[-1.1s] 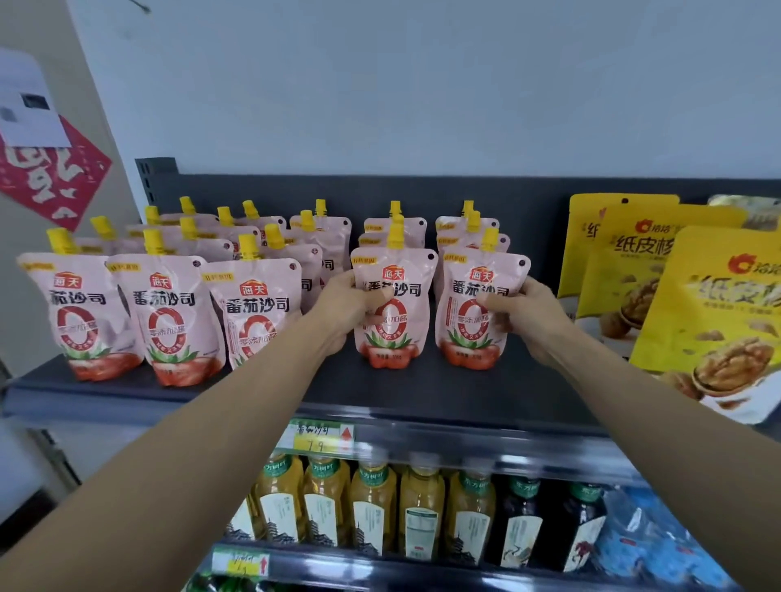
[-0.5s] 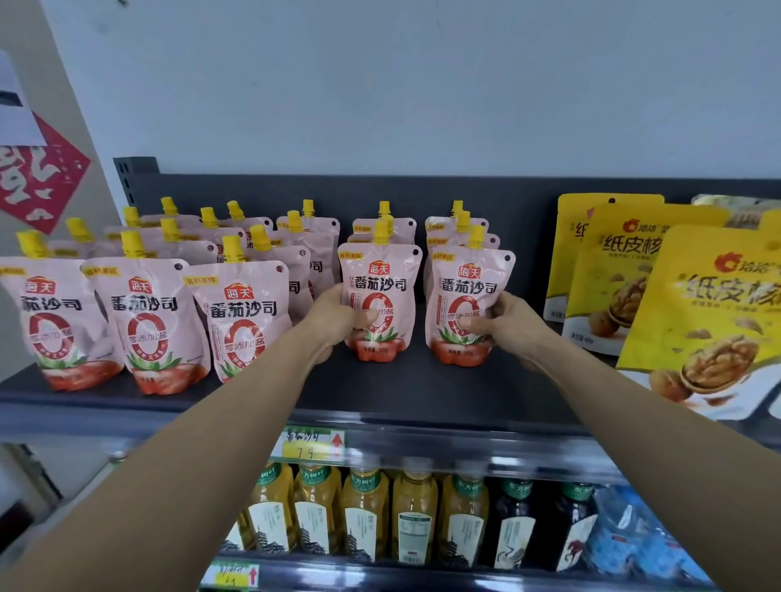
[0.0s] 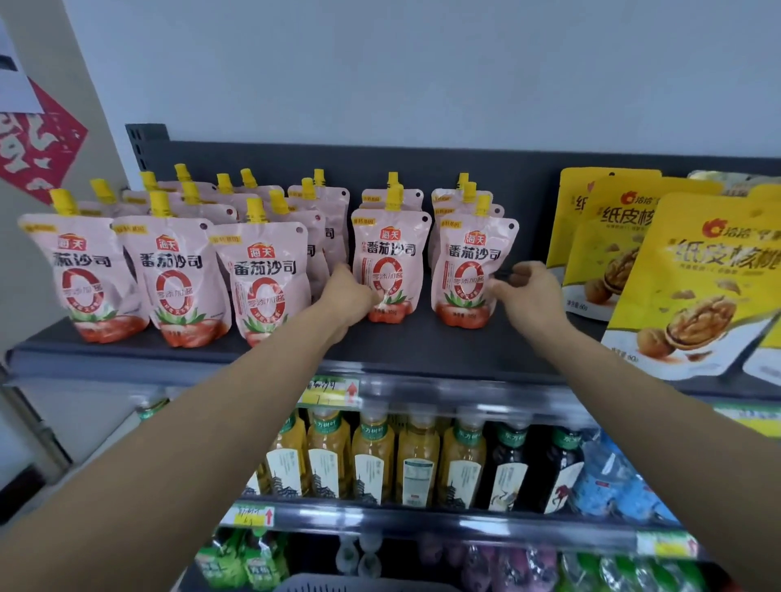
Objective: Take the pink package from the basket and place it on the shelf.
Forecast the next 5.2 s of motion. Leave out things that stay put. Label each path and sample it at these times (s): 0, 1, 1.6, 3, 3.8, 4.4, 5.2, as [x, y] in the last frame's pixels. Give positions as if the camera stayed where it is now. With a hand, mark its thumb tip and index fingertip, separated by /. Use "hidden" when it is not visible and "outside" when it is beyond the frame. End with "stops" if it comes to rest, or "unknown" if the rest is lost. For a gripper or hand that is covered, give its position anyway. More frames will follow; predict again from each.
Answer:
pink ketchup pouch with yellow cap: hidden outside outside outside [348, 574] [364, 362] [385, 290]
pink ketchup pouch with yellow cap: hidden outside outside outside outside [502, 392] [484, 295]
left hand: [382, 296]/[363, 275] outside outside outside [330, 525]/[335, 505] [347, 315]/[348, 299] [364, 266]/[365, 252]
right hand: [487, 277]/[513, 265] outside outside outside [461, 552]/[454, 537] [527, 299]/[549, 283] [484, 253]/[485, 236]

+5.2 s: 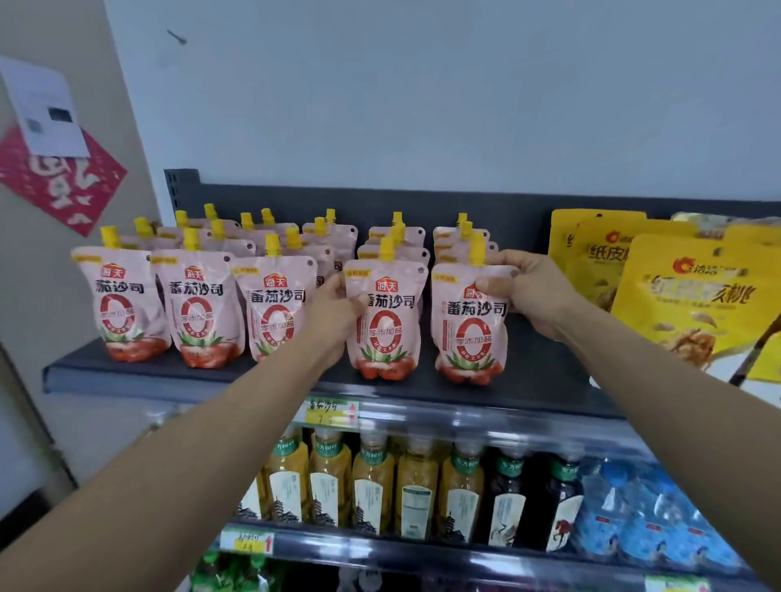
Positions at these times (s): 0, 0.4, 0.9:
left hand: [367, 296]/[368, 283] [370, 314]/[378, 295] [370, 323]/[377, 304]
right hand: [475, 285]/[474, 270] [474, 317]/[472, 288] [467, 340]/[469, 313]

